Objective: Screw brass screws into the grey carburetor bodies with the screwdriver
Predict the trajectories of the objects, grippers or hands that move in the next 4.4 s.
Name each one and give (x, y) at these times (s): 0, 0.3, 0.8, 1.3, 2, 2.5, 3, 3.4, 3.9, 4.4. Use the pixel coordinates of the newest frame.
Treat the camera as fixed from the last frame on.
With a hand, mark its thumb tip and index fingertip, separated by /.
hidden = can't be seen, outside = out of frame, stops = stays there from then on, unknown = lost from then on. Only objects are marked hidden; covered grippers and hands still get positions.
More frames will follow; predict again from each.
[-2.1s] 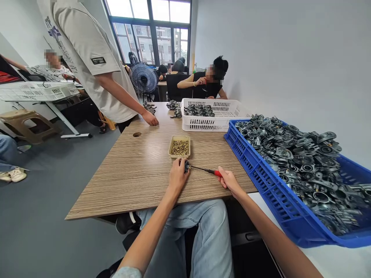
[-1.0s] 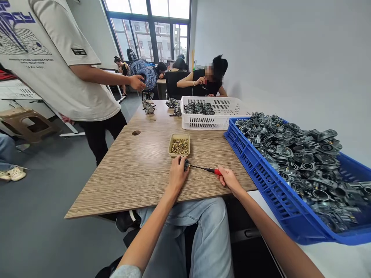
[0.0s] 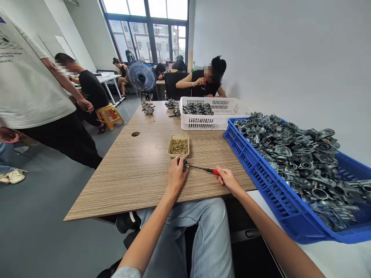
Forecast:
right hand: (217, 165)/(217, 178) (217, 165)/(216, 178) (217, 164)/(217, 178) (217, 164)/(217, 178) (216, 165)/(217, 178) (214, 168)/(215, 173) (214, 169)/(214, 172) (215, 167)/(215, 177) (215, 167)/(215, 177) (213, 172)/(215, 172)

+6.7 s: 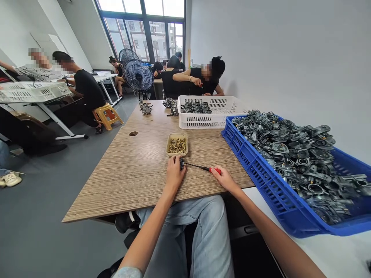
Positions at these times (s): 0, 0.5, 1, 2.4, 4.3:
red-handled screwdriver: (206, 168) (207, 169) (207, 169) (206, 171) (215, 163)
right hand: (211, 169)/(215, 175) (212, 170)/(215, 173) (213, 172)/(214, 171) (212, 175)/(213, 173) (222, 165)/(221, 169)

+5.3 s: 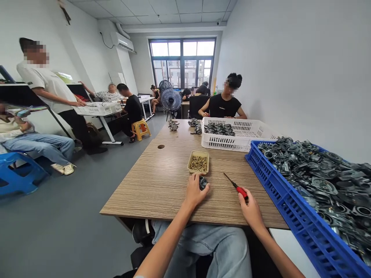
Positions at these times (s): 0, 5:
red-handled screwdriver: (235, 186) (227, 185)
left hand: (206, 183)/(203, 174) (202, 180)/(202, 184)

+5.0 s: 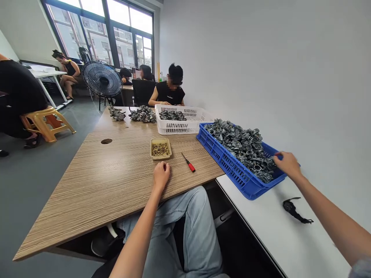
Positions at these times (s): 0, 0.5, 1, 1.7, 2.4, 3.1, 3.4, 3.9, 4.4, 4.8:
grey carburetor body: hidden hidden hidden hidden hidden hidden hidden hidden (224, 132) (184, 149)

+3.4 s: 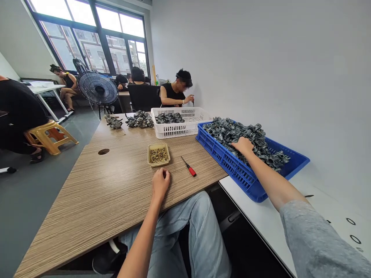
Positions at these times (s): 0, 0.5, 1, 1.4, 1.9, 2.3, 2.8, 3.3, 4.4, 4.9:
grey carburetor body: hidden hidden (223, 132) (183, 153) (171, 170) (170, 172) (168, 173) (163, 174) stops
left hand: (167, 171)/(168, 174) (167, 172)/(168, 174) (167, 172)/(168, 174) (164, 170)/(167, 173) (160, 169)/(163, 171) (165, 169)/(163, 168) (166, 170)/(165, 166) (168, 169)/(164, 166) (158, 159)/(160, 157) (159, 161)/(162, 161)
right hand: (230, 143)/(239, 141) (232, 143)/(241, 140) (215, 136)/(221, 132) (181, 157)/(183, 152) (171, 173)/(169, 167) (175, 170)/(173, 162) (190, 172)/(190, 164) stops

